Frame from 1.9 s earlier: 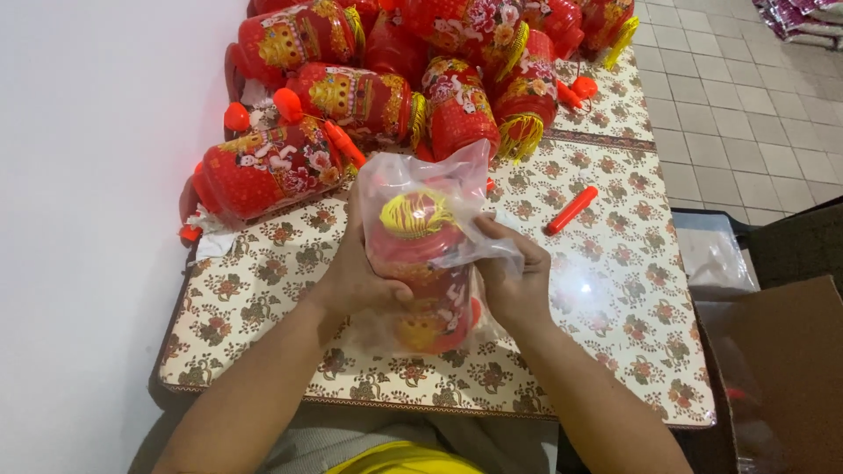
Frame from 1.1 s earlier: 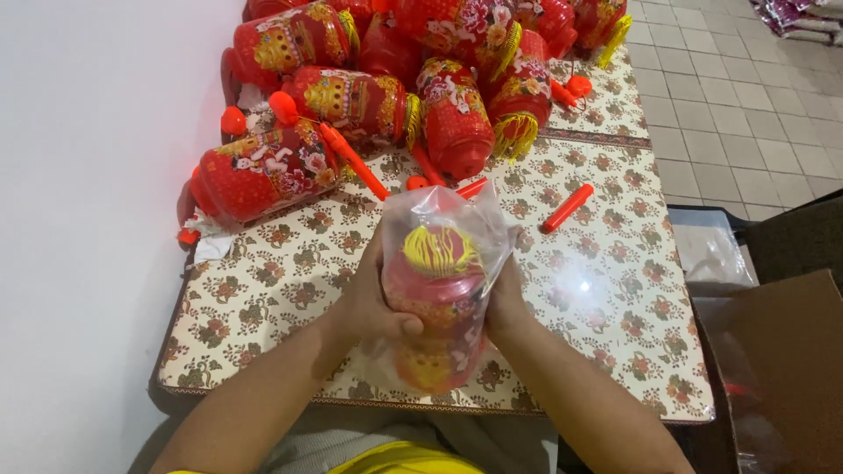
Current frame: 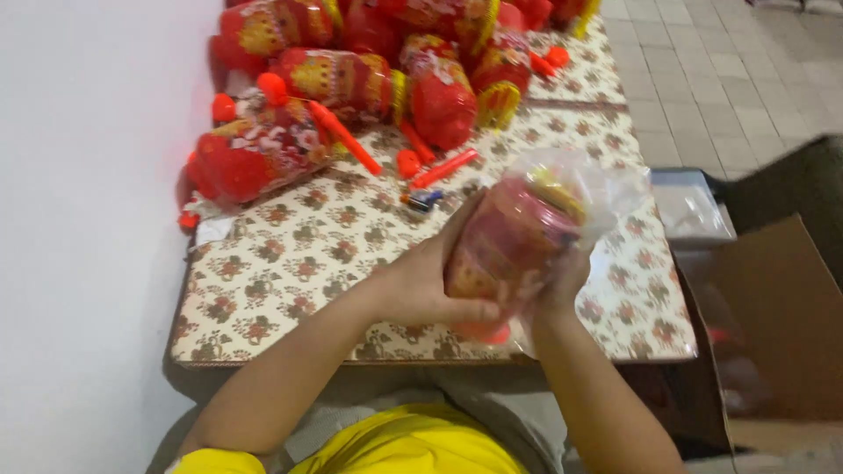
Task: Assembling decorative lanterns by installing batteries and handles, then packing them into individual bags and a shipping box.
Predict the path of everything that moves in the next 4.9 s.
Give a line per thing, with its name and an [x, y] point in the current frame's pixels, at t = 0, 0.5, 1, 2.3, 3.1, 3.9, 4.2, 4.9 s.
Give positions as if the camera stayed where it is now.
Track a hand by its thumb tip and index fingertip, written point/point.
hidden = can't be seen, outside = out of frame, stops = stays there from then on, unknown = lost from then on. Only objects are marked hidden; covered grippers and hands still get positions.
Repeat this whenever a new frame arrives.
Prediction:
red lantern in clear plastic bag: [520, 244] [695, 321] [817, 303] [672, 299] hidden hidden hidden hidden
red lantern with yellow tassel: [258, 153] [258, 153] [258, 153] [258, 153] [258, 153] [258, 153] [261, 149] [376, 171]
left hand: [505, 323]/[489, 185] [709, 384]/[751, 327] [834, 324]/[822, 304] [686, 330]/[691, 320] [442, 204]/[450, 190] [329, 177]/[279, 87] [304, 182]/[266, 93] [389, 235]/[345, 116]
right hand: [501, 212]/[489, 213] [780, 300]/[757, 290] [798, 384]/[789, 380] [770, 380]/[770, 388] [563, 249]/[563, 244] [469, 186]/[459, 180] [468, 188]/[460, 178] [440, 241]/[450, 162]

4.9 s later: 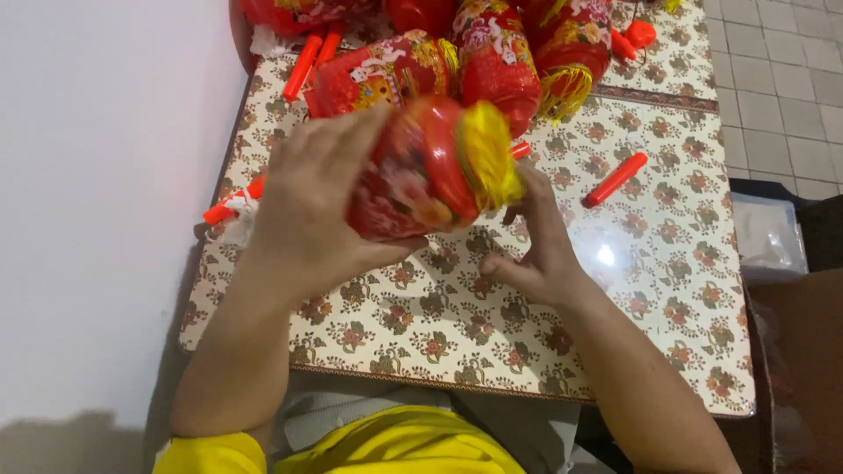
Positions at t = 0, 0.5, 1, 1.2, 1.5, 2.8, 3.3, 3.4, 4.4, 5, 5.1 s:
red lantern with yellow tassel: [411, 169] [357, 143] [283, 241] [260, 225] stops
red handle tube: [230, 208] [399, 337] [528, 260] [508, 262] [505, 271] [498, 249] [489, 249] [499, 249] [525, 219] [518, 219] [516, 219]
red pointed handle cap: hidden [458, 342] [515, 264] [497, 268] hidden hidden hidden hidden [474, 240] stops
left hand: [420, 250]/[383, 108] [332, 231]/[327, 107] [281, 250]/[187, 241] [330, 302]/[217, 289] [512, 291]/[512, 249] [469, 223]/[454, 237] [473, 223]/[453, 240] [472, 222]/[451, 241] [470, 214]/[468, 203] [465, 210]/[481, 199] [465, 207]/[480, 191]
right hand: [479, 264]/[502, 169] [458, 303]/[431, 274] [507, 278]/[496, 264] [482, 279]/[469, 261] [494, 279]/[483, 283] [484, 262]/[480, 246] [487, 245]/[474, 248] [483, 266]/[482, 243] [503, 245]/[503, 224] [504, 232]/[506, 209] [504, 231]/[503, 206]

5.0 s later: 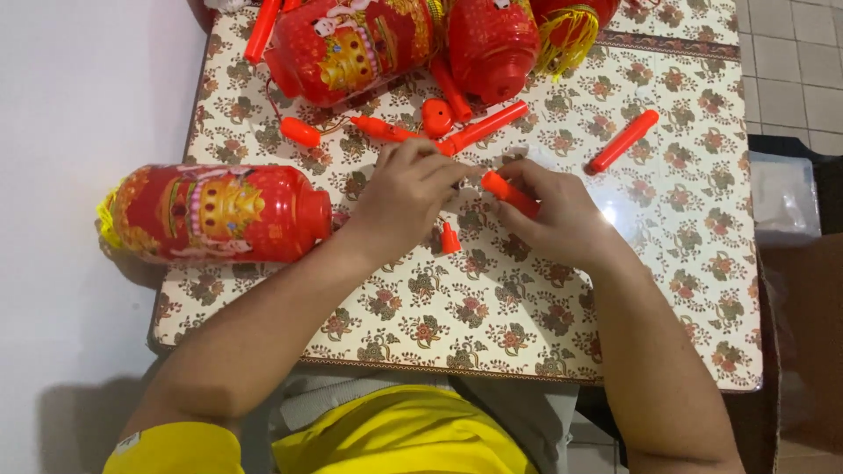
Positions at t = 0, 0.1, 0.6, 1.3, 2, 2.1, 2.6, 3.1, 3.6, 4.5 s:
red handle tube: [511, 195] [509, 194] [495, 202] [491, 194] [493, 192] [491, 195] [484, 211] [501, 187] [500, 194] [488, 211]
red pointed handle cap: [449, 238] [449, 238] [449, 238] [449, 238] [449, 238] [449, 238] [449, 238] [445, 208] [441, 183] [449, 202]
black and copper battery: [435, 186] [435, 186] [435, 186] [435, 188] [435, 188] [438, 184] [451, 197] [489, 180] [474, 185] hidden
left hand: [452, 186]/[470, 173] [453, 183]/[468, 164] [445, 177]/[453, 152] [440, 183]/[456, 169] [438, 192]/[458, 181] [444, 189]/[456, 173] [457, 203]/[455, 173] [451, 230]/[461, 214] [453, 198]/[456, 173] [459, 211]/[456, 193]
right hand: [496, 210]/[498, 183] [495, 209]/[495, 181] [479, 211]/[472, 179] [479, 213]/[473, 181] [487, 211]/[480, 176] [482, 213]/[474, 180] [469, 227]/[462, 194] [493, 204]/[487, 170] [488, 209]/[482, 178] [476, 222]/[473, 201]

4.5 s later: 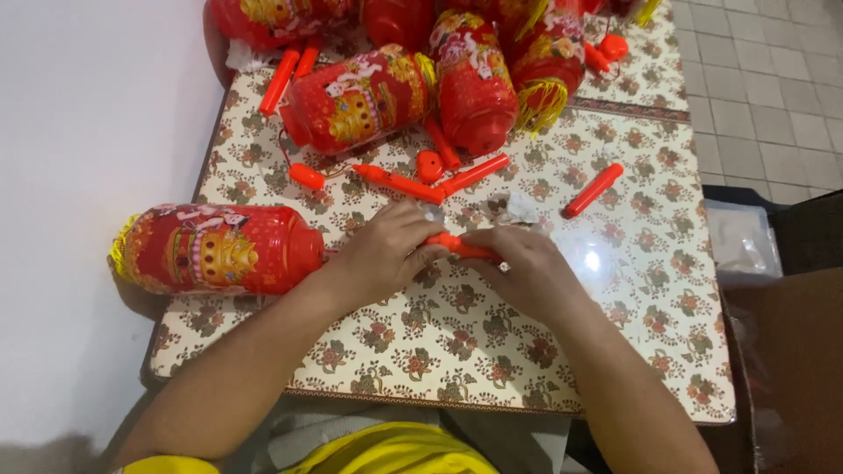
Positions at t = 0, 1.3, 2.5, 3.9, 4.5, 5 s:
red pointed handle cap: [440, 241] [432, 247] [431, 254] [433, 258] stops
left hand: [449, 250]/[445, 234] [447, 254]/[437, 254] [451, 262]/[453, 244] [452, 266]/[451, 251] stops
right hand: [464, 261]/[461, 242] [455, 263]/[459, 246] [466, 270]/[466, 249] [465, 267]/[465, 259] stops

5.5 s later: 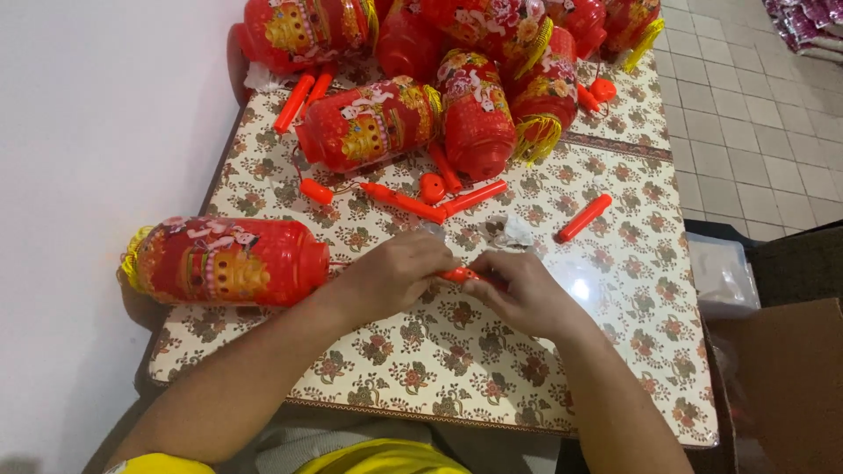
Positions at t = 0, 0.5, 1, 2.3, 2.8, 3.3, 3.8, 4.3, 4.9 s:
red lantern with yellow tassel: [227, 262] [227, 262] [227, 262] [227, 262] [380, 226] [448, 248] [450, 249] [337, 279] [290, 262]
red handle tube: [468, 275] [467, 276] [473, 279] [489, 266] [558, 239] [528, 248] [529, 248] [521, 259] [469, 303]
red pointed handle cap: [448, 274] [448, 272] hidden [469, 258] [566, 209] [534, 221] [536, 222] [502, 246] [453, 300]
left hand: [448, 279]/[455, 270] [449, 278]/[453, 270] [459, 281]/[460, 278] [404, 351]/[411, 245] [393, 333]/[372, 186] [457, 326]/[430, 195] [447, 328]/[430, 197] [306, 346]/[347, 228] [468, 322]/[472, 277]
right hand: [467, 288]/[463, 283] [467, 272]/[466, 287] [470, 287]/[472, 289] [496, 269]/[491, 284] [562, 252]/[526, 253] [545, 259]/[503, 267] [543, 258]/[502, 271] [521, 280]/[512, 290] [477, 308]/[455, 308]

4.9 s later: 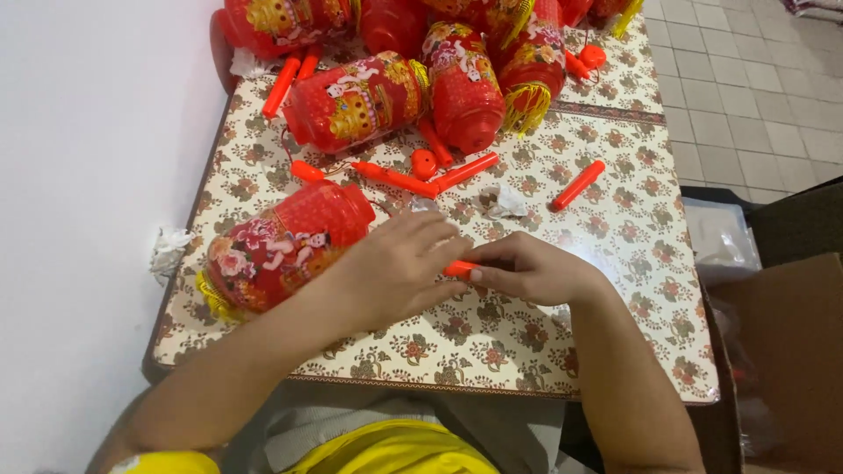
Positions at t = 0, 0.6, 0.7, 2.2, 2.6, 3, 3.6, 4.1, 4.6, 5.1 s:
red handle tube: [464, 270] [472, 256] [458, 251] [457, 245] [493, 229] [488, 230] [482, 211] [478, 208] [479, 208] [512, 215]
red pointed handle cap: [448, 269] [441, 250] [438, 245] [440, 241] [433, 233] [428, 252] [409, 277] [409, 277] [409, 277] hidden
blue battery: hidden hidden hidden hidden hidden hidden [445, 224] [433, 209] [441, 203] [455, 204]
black and copper battery: hidden hidden hidden hidden [452, 229] [447, 236] [423, 234] [432, 228] [440, 222] [448, 215]
left hand: [462, 287]/[464, 244] [453, 270]/[434, 250] [454, 268]/[435, 245] [457, 262]/[431, 241] [452, 250]/[430, 235] [466, 254]/[465, 203] [448, 240]/[462, 229] [419, 219]/[430, 198] [425, 226]/[438, 216] [544, 259]/[546, 253]
right hand: [472, 274]/[451, 278] [454, 274]/[450, 251] [462, 259]/[458, 259] [463, 246]/[460, 239] [484, 241]/[487, 227] [481, 241]/[482, 226] [492, 205]/[480, 213] [480, 223]/[478, 203] [481, 221]/[479, 197] [665, 289]/[663, 278]

